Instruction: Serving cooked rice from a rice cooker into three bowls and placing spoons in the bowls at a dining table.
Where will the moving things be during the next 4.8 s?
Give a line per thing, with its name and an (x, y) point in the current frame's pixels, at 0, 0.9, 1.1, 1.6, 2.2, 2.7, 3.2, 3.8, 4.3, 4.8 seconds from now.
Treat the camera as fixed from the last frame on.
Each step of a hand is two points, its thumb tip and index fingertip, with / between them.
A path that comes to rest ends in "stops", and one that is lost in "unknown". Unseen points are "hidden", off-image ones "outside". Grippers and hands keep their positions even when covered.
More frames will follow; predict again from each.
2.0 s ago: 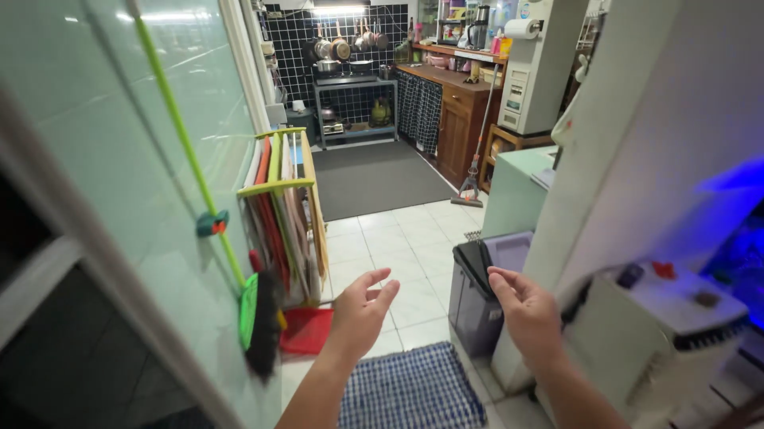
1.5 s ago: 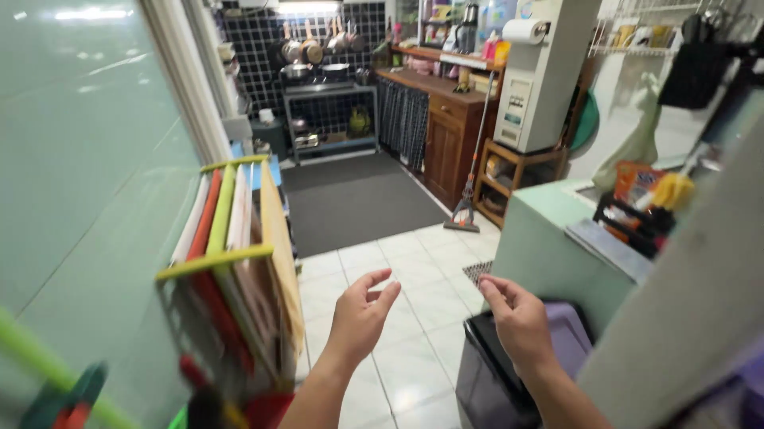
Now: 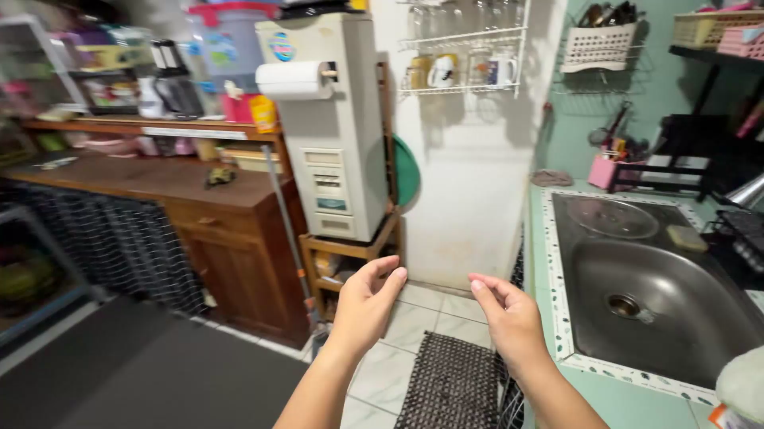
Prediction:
gold spoon: hidden hidden hidden hidden hidden (500, 31) (509, 19) (526, 61) (481, 57) (497, 60)
gold spoon: hidden hidden hidden hidden hidden (532, 40) (537, 31) outside (534, 34) (544, 44)
left hand: (401, 276)/(399, 263) (454, 173)/(458, 168) (460, 163)/(465, 158) (491, 110)/(492, 106) (506, 82)/(507, 76) (499, 38)/(502, 22) (505, 17)/(501, 2) (518, 32)/(521, 31) (481, 56)/(482, 52) (496, 62)/(497, 58)
right hand: (479, 288)/(471, 280) (494, 187)/(491, 181) (503, 173)/(501, 169) (518, 108)/(519, 106) (535, 73)/(540, 70) (538, 40)/(541, 37) (546, 13)/(551, 14) outside (532, 38)/(532, 31) (540, 34)/(541, 36)

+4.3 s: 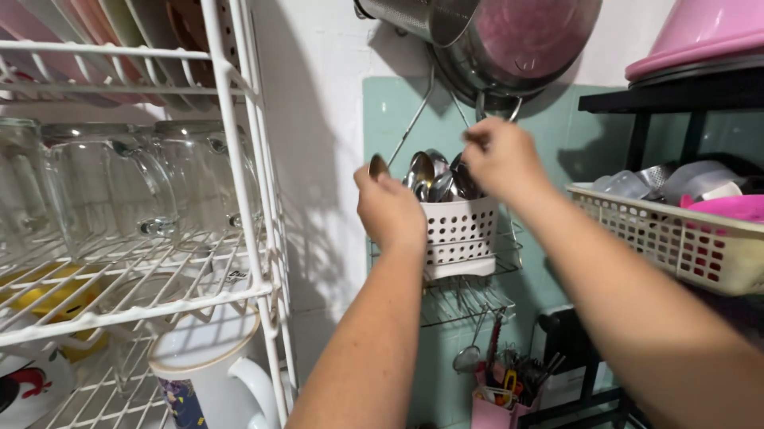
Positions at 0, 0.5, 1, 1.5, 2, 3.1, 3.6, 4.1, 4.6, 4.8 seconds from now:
gold spoon: (382, 179) (416, 185) (432, 182) outside outside hidden hidden hidden hidden hidden
gold spoon: (475, 143) (531, 170) (640, 221) outside outside hidden hidden hidden hidden hidden
gold spoon: hidden hidden (549, 137) (560, 426) outside hidden hidden hidden hidden hidden
left hand: (385, 178)/(382, 169) (417, 190)/(413, 180) (437, 165)/(437, 150) (533, 346)/(541, 326) outside unknown
right hand: (475, 150)/(469, 137) (466, 142)/(462, 143) (629, 81)/(622, 70) (576, 333)/(566, 327) outside unknown

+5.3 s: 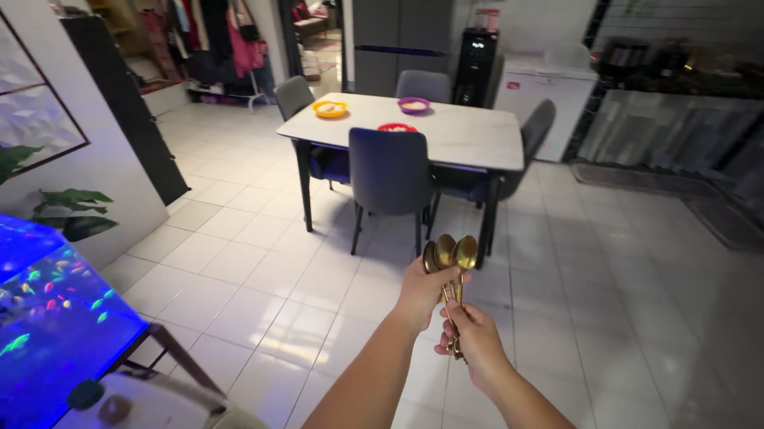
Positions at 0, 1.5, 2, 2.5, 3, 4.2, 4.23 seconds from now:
gold spoon: (443, 292) (365, 127) (371, 139) (377, 142) (364, 130) (324, 117) (324, 117)
gold spoon: (461, 290) (374, 115) (411, 159) (414, 176) (398, 147) stops
gold spoon: (452, 287) (361, 106) (367, 120) (373, 125) (361, 113) (341, 127) (340, 128)
left hand: (453, 275)/(449, 264) (369, 130)/(374, 130) (377, 147)/(382, 149) (381, 153)/(387, 154) (369, 138)/(372, 137) (329, 125)/(333, 128) (330, 125)/(333, 128)
right hand: (452, 304)/(440, 317) (381, 138)/(376, 142) (415, 176)/(419, 173) (414, 188)/(418, 190) (374, 141)/(374, 144) (348, 152)/(350, 156) (346, 152)/(348, 157)

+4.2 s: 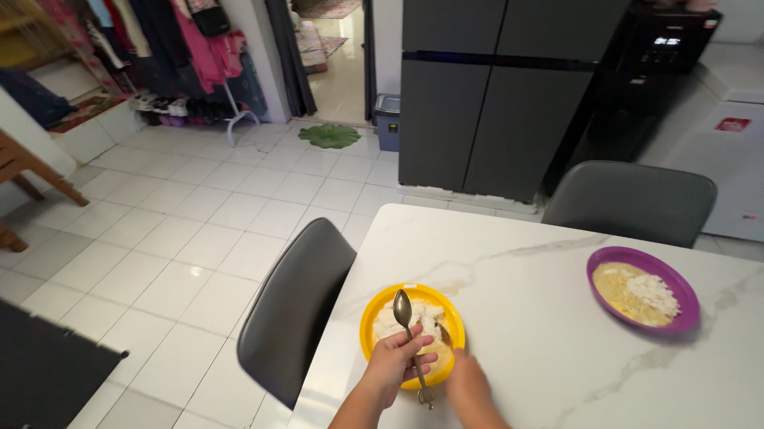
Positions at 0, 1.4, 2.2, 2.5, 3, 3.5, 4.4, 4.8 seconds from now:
gold spoon: (413, 347) (658, 356) (637, 352) (647, 351) (719, 375) stops
gold spoon: (450, 346) hidden hidden hidden (463, 395) stops
left hand: (420, 341)/(423, 331) (523, 348)/(514, 347) (514, 353)/(512, 356) (527, 340)/(529, 354) (537, 362)/(538, 353) outside outside outside
right hand: (448, 360)/(448, 360) (654, 380)/(646, 373) (626, 364)/(640, 364) (622, 361)/(643, 362) (640, 428)/(649, 419) outside outside outside

